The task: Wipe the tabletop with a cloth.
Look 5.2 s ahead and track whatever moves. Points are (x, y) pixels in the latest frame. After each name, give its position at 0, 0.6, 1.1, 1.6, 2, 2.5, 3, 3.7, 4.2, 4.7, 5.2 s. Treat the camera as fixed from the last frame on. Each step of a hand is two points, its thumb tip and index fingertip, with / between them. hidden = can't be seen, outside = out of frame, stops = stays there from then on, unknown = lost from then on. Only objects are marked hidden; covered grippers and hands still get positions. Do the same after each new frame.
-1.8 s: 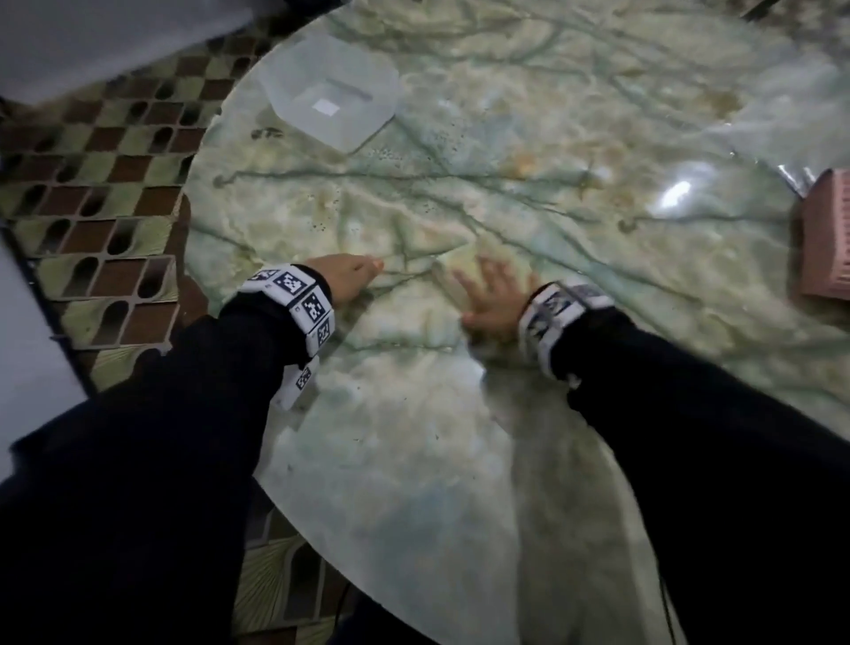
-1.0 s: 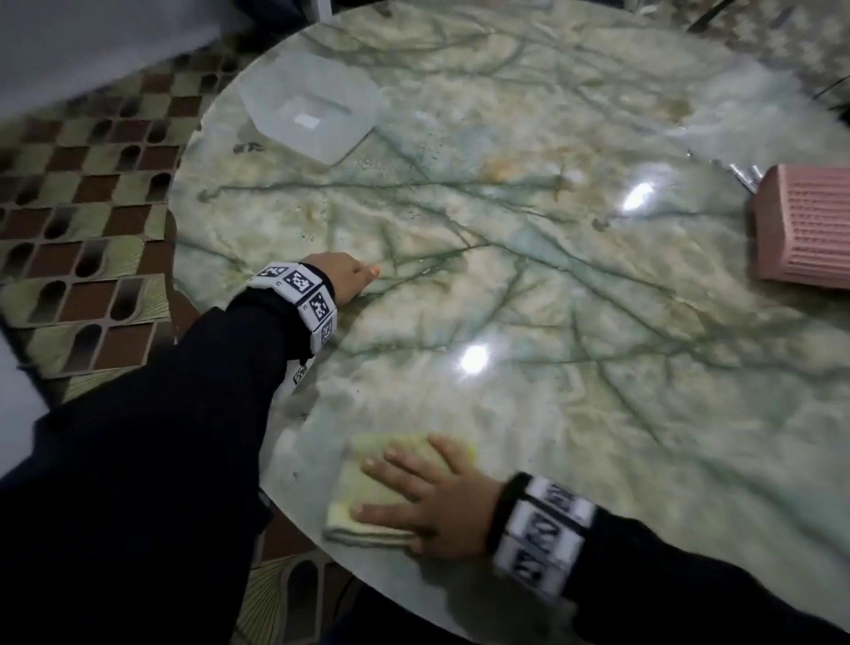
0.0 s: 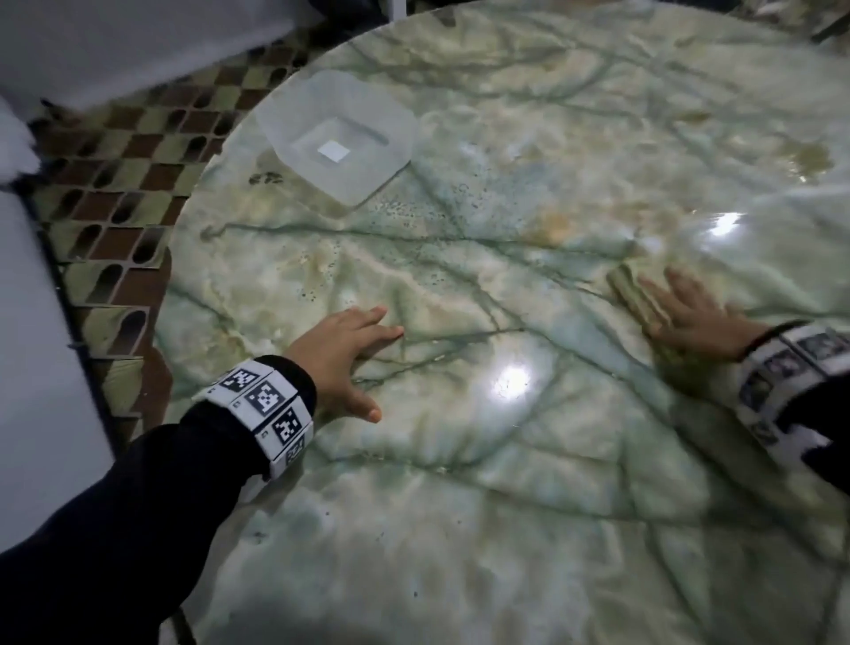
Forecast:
folded yellow cloth: (667, 306) (597, 313) (553, 366) (458, 299) (605, 298) (461, 444) (384, 525) (513, 437) (424, 253) (487, 190) (543, 181)
left hand: (381, 416)/(400, 320) (384, 417)/(402, 320) (384, 415)/(388, 305) (371, 404)/(386, 319) (347, 362)/(376, 323) (297, 366)/(343, 311) (298, 368)/(346, 314) (303, 355)/(343, 315) (292, 318)/(342, 249) stops
right hand: (625, 323)/(641, 269) (576, 336)/(566, 292) (531, 397)/(513, 343) (449, 344)/(426, 299) (572, 311)/(582, 267) (434, 469)/(439, 404) (344, 581)/(374, 479) (486, 462)/(491, 396) (398, 282)/(408, 236) (462, 213)/(483, 179) (508, 197)/(532, 163)

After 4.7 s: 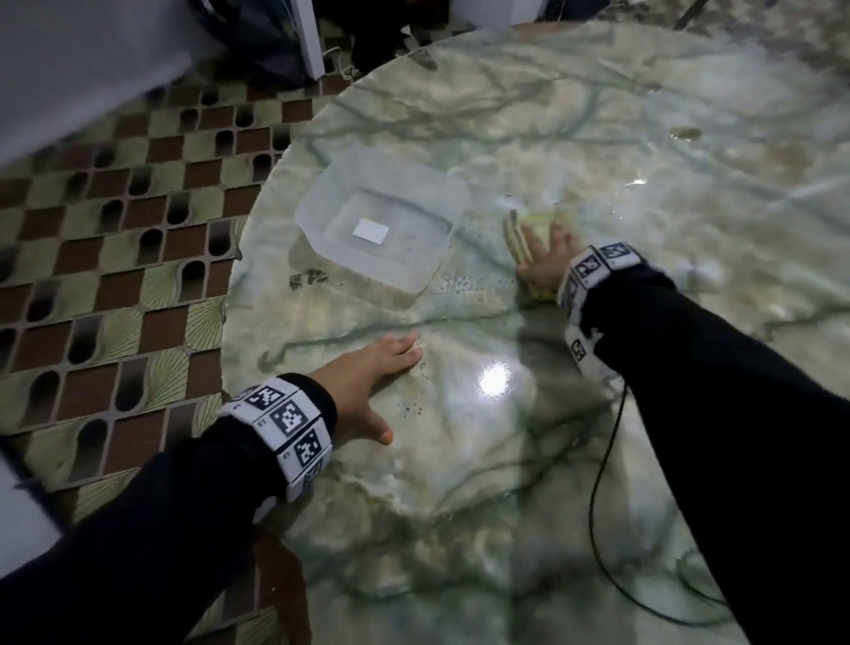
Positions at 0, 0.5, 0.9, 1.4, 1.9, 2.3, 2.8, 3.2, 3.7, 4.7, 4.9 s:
folded yellow cloth: (542, 245) (593, 226) (585, 278) (545, 384) (415, 474) (481, 382) (473, 426) (318, 483) (323, 384) (405, 413) (410, 370)
left hand: (394, 436)/(422, 339) (396, 433)/(423, 337) (397, 435)/(425, 339) (397, 427)/(424, 342) (358, 367)/(367, 339) (297, 372)/(325, 319) (293, 375)/(326, 323) (288, 354)/(332, 312) (278, 354)/(329, 310) stops
right hand: (523, 272)/(529, 231) (561, 247)/(572, 208) (570, 301)/(564, 259) (533, 413)/(519, 358) (385, 500)/(377, 428) (441, 387)/(462, 355) (433, 451)/(448, 390) (284, 522)/(292, 447) (280, 411)/(299, 353) (366, 429)/(393, 374) (366, 375)/(401, 331)

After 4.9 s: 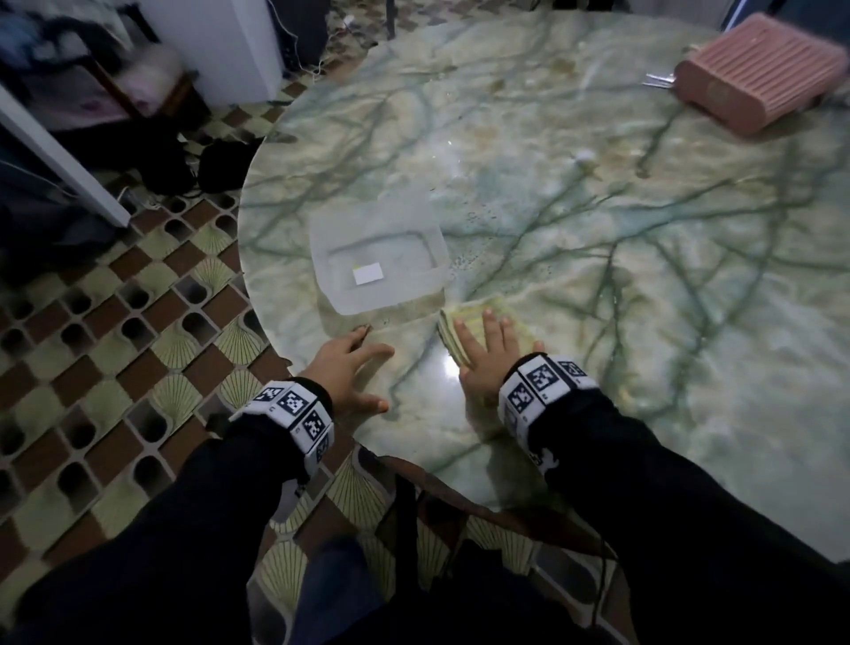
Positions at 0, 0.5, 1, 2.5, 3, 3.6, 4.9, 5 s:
folded yellow cloth: (486, 338) (470, 397) (360, 384) (351, 292) (317, 292) (308, 263) (363, 201) (385, 194)
left hand: (388, 406)/(391, 346) (304, 384)/(328, 340) (322, 324)/(353, 283) (309, 252)/(347, 213) (294, 246)/(339, 213) (287, 157)/(305, 152) (280, 155)/(329, 119) (280, 155)/(329, 119)
right hand: (460, 366)/(455, 320) (438, 410)/(453, 362) (331, 406)/(337, 360) (322, 290)/(345, 262) (289, 284)/(331, 270) (284, 262)/(319, 243) (335, 186)/(393, 203) (354, 204)/(392, 185)

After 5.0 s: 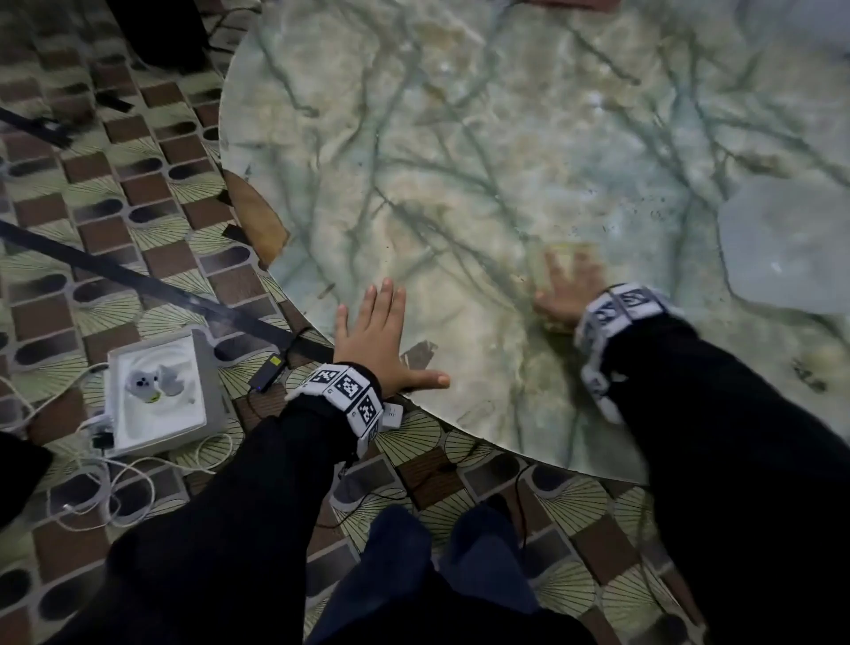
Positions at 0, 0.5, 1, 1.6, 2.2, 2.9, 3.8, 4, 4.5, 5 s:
folded yellow cloth: (568, 279) (593, 287) (611, 280) (566, 237) (549, 209) (434, 179) (372, 193) (368, 114) (579, 180) (573, 242)
left hand: (452, 378)/(399, 282) (452, 376)/(403, 282) (400, 278)/(392, 234) (372, 236)/(362, 165) (373, 237)/(364, 168) (289, 221)/(274, 167) (286, 231)/(268, 168) (286, 232)/(270, 168) (357, 211)/(341, 169) (443, 216)/(434, 149)
right hand: (529, 324)/(529, 268) (557, 289)/(569, 250) (574, 289)/(583, 255) (533, 248)/(525, 206) (513, 214)/(508, 196) (397, 193)/(406, 166) (350, 218)/(317, 191) (344, 88)/(353, 101) (550, 181)/(560, 152) (544, 262)/(529, 222)

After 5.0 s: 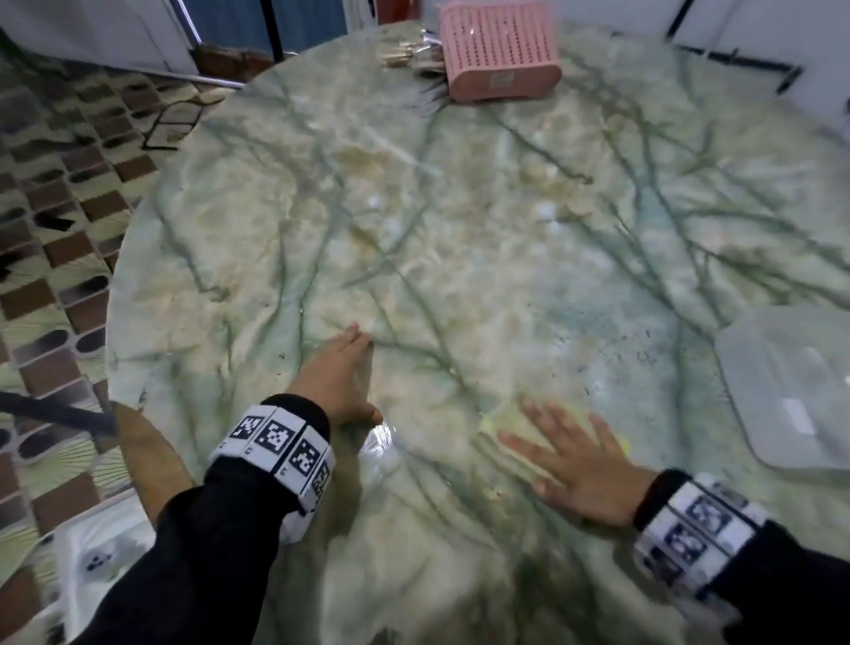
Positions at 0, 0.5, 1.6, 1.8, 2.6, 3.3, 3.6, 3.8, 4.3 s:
folded yellow cloth: (551, 443) (426, 435) (463, 367) (554, 388) (614, 236) (613, 190) (438, 216) (496, 280) (443, 192)
left hand: (388, 415)/(367, 323) (353, 438)/(335, 347) (348, 442)/(334, 341) (367, 432)/(341, 342) (428, 393)/(437, 305) (428, 390)/(440, 304) (428, 394)/(437, 301) stops
right hand: (520, 469)/(492, 421) (400, 476)/(368, 435) (442, 382)/(428, 363) (532, 414)/(513, 366) (563, 260)/(583, 216) (586, 206)/(605, 173) (421, 239)/(409, 210) (495, 300)/(469, 267) (431, 214)/(426, 187)

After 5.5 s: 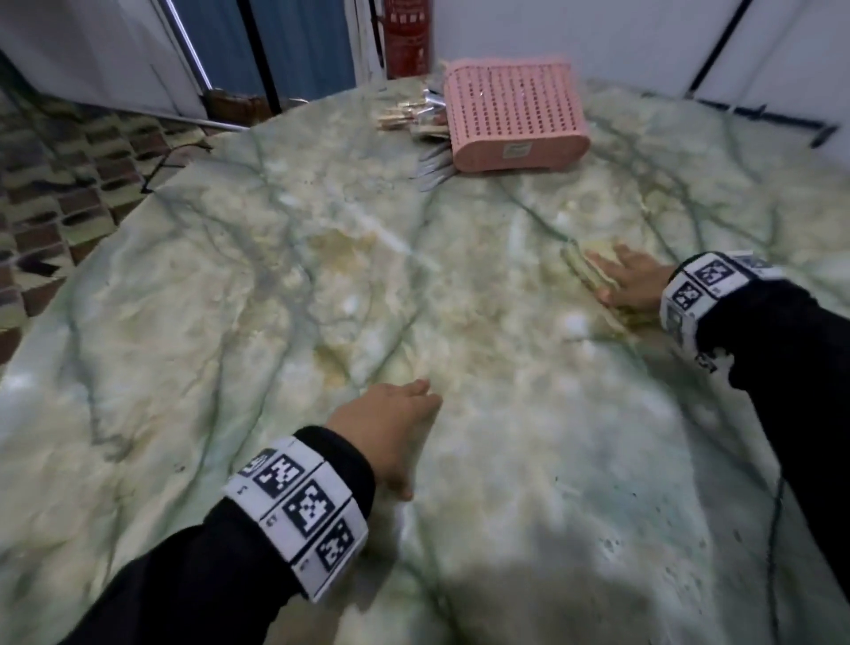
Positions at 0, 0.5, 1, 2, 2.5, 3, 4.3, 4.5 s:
folded yellow cloth: (616, 277) (475, 292) (497, 214) (489, 431) (420, 437) (553, 578) (479, 553) (370, 463)
left hand: (416, 481)/(446, 393) (396, 490)/(446, 390) (397, 486)/(451, 389) (396, 518)/(424, 450) (264, 572)/(306, 469) (256, 585)/(299, 467) (251, 585)/(306, 474) (216, 519)/(266, 457)
right hand: (597, 291)/(591, 251) (469, 315)/(445, 277) (483, 236)/(482, 210) (480, 464)/(451, 405) (382, 476)/(398, 409) (501, 595)/(525, 513) (428, 579)/(466, 501) (323, 492)/(362, 424)

